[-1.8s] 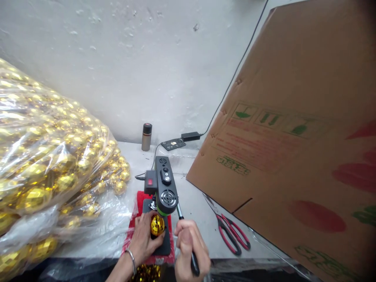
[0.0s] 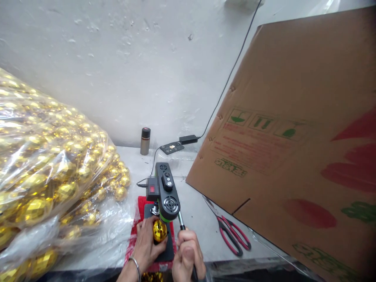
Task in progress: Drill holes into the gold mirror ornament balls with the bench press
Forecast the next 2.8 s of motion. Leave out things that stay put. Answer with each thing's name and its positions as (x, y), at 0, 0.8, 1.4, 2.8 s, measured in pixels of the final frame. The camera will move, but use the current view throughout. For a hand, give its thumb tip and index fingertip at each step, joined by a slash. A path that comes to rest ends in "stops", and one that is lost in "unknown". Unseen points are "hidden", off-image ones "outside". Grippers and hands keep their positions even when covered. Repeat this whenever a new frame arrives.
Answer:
bench press lever with black grip: (188, 251) (191, 245) (189, 243) (196, 239)
left hand: (162, 237)/(159, 220) (135, 258)/(135, 238) (101, 223)/(108, 210) (161, 238)/(158, 220)
right hand: (187, 245)/(176, 259) (189, 233)/(181, 253) (187, 234)/(180, 255) (191, 225)/(182, 243)

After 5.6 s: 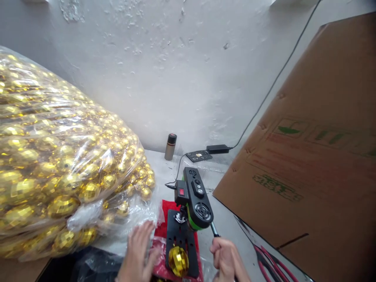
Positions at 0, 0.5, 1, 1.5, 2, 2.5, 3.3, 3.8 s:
gold mirror ornament ball: hidden (129, 203) (167, 231) (177, 236) (179, 241) (182, 242) stops
bench press lever with black grip: hidden (225, 263) (232, 258) (233, 262) (231, 262) (232, 262) (221, 267) (220, 267)
left hand: (152, 247)/(154, 228) (134, 209)/(134, 200) (169, 229)/(162, 222) (181, 243)/(173, 225) (182, 250)/(175, 228) (185, 250)/(180, 229) stops

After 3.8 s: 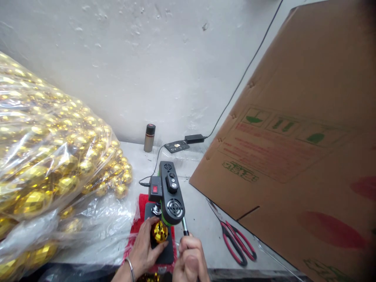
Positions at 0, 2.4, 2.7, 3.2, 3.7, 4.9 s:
gold mirror ornament ball: hidden (125, 206) (143, 230) (157, 230) stops
bench press lever with black grip: (191, 256) (196, 251) (201, 247) (202, 251) (192, 257) (192, 256)
left hand: (163, 240)/(158, 221) (129, 206)/(126, 199) (141, 229)/(143, 220) (158, 237)/(155, 220) (160, 240)/(158, 221) (160, 240)/(157, 222)
right hand: (192, 254)/(178, 267) (196, 237)/(184, 261) (199, 228)/(185, 246) (198, 234)/(186, 255) (195, 251)/(180, 268) (195, 253)/(178, 265)

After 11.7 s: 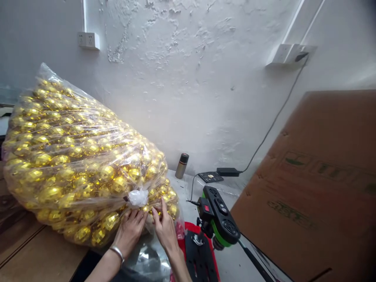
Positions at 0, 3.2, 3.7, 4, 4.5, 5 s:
clear plastic bag of gold balls: (85, 164) (123, 178) stops
bench press lever with black grip: (254, 260) (254, 260) (254, 275) outside outside outside
left hand: (136, 220)/(147, 214) (202, 279)/(196, 256) (204, 280)/(199, 258) stops

